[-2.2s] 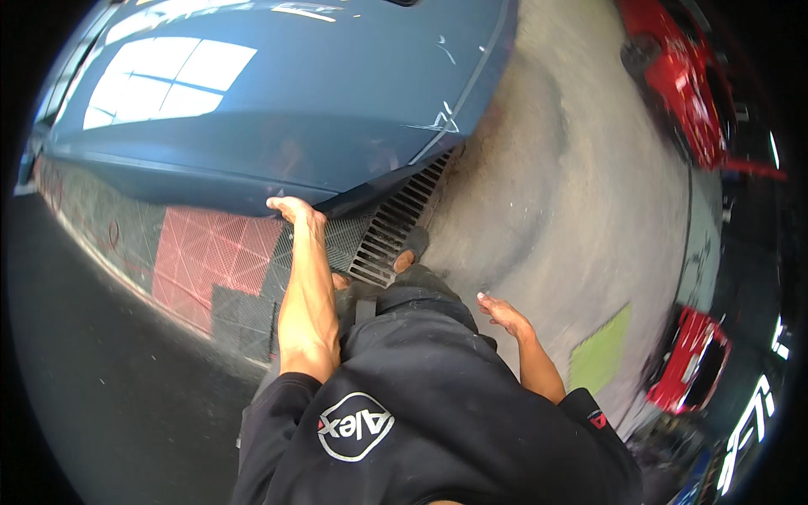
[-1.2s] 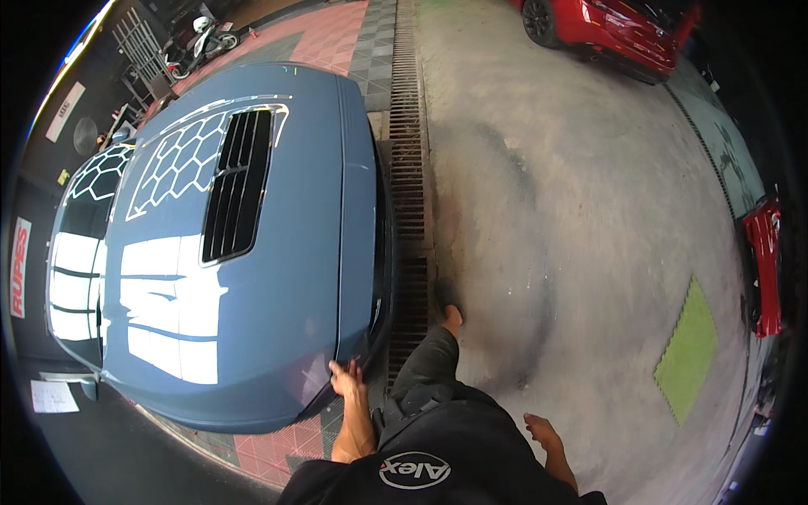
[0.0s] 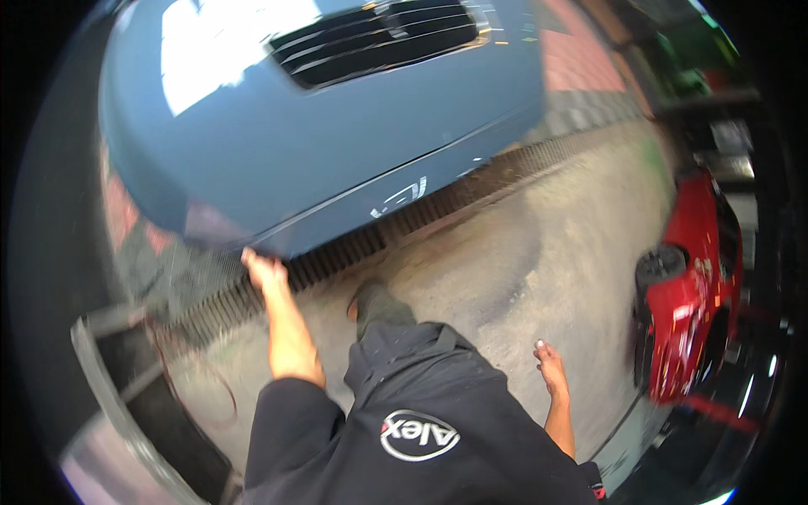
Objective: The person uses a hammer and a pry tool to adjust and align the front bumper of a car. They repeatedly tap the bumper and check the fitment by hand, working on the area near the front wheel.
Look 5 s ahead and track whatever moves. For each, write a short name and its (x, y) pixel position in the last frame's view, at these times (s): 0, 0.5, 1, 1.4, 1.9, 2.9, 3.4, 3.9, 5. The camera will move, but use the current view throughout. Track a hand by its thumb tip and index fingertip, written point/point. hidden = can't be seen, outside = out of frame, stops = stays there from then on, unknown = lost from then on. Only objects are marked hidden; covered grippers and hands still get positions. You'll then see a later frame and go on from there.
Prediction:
left hand: (243, 250)/(255, 247) (369, 267)/(359, 278) (518, 167)/(504, 171) (543, 127)/(532, 133) (542, 86)/(535, 91) (531, 118)/(511, 118) (553, 96)/(522, 92) (551, 108)/(517, 105) (550, 103)/(524, 112)
right hand: (538, 346)/(538, 344) (446, 414)/(435, 416) (571, 321)/(561, 327) (606, 226)/(601, 234) (610, 162)/(606, 171) (529, 28)/(529, 36) (516, 24)/(520, 31) stops

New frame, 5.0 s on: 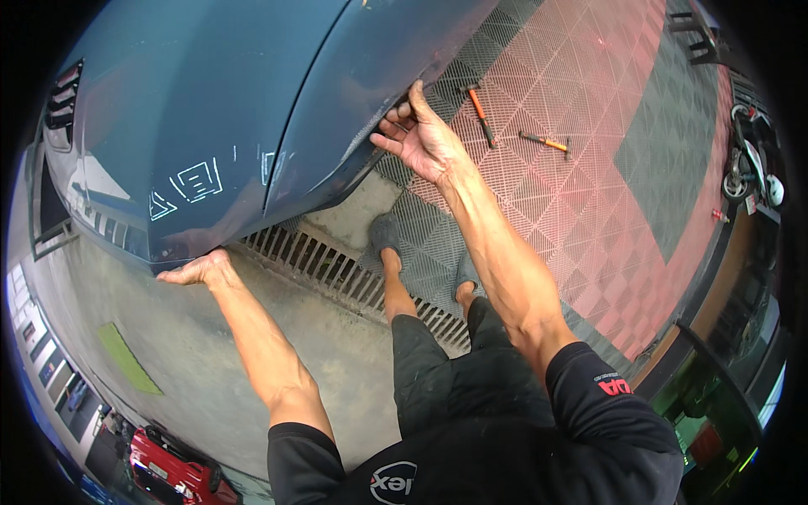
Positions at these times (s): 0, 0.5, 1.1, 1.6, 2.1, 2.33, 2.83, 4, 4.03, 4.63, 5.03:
left hand: (155, 278)/(156, 244) (157, 278)/(160, 246) (180, 287)/(184, 248) (212, 238)/(224, 226) (344, 184)/(332, 182) (381, 131)/(383, 147) (382, 109)/(385, 121) (363, 239)/(371, 247) (368, 233)/(375, 241) (403, 106)/(400, 116) (405, 100)/(402, 112)
right hand: (423, 81)/(404, 113) (426, 87)/(410, 115) (438, 82)/(427, 100) (438, 87)/(429, 103) (425, 84)/(401, 108) (413, 81)/(392, 108) (410, 80)/(389, 106) (398, 102)/(401, 115) (405, 109)/(403, 116) (415, 97)/(410, 102) (414, 93)/(409, 100)

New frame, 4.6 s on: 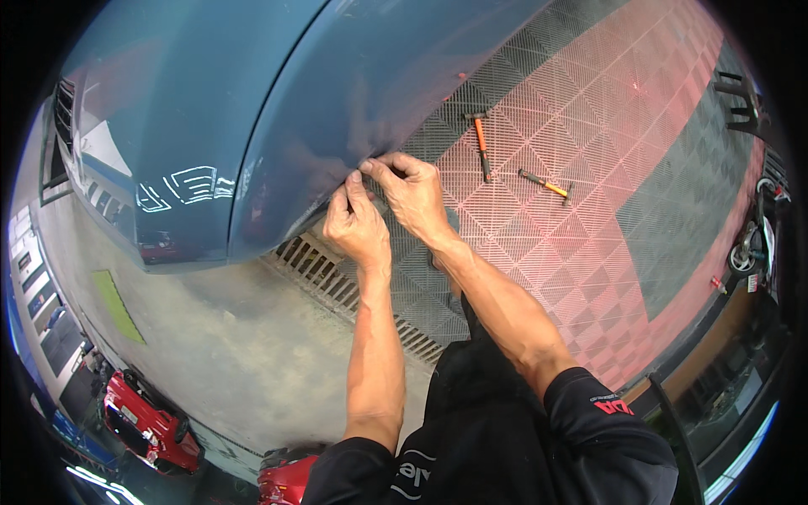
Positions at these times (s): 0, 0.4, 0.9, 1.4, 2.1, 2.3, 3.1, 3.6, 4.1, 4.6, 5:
left hand: (355, 174)/(357, 177) (356, 169)/(358, 175) (355, 169)/(362, 173) (325, 271)/(339, 274) (270, 373)/(272, 374) (207, 322)/(212, 326) (184, 283)/(184, 281) (186, 271)/(190, 270) (191, 281)/(194, 281) (218, 299)/(221, 301) (309, 358)/(308, 357)
right hand: (369, 165)/(367, 166) (367, 162)/(365, 164) (367, 160)/(365, 162) (368, 178)/(363, 173) (353, 141)/(369, 163) (360, 165)/(382, 156) (363, 166)/(385, 145) (343, 178)/(372, 154) (370, 162)/(388, 134) (380, 172)/(368, 151) (409, 198)/(404, 191)

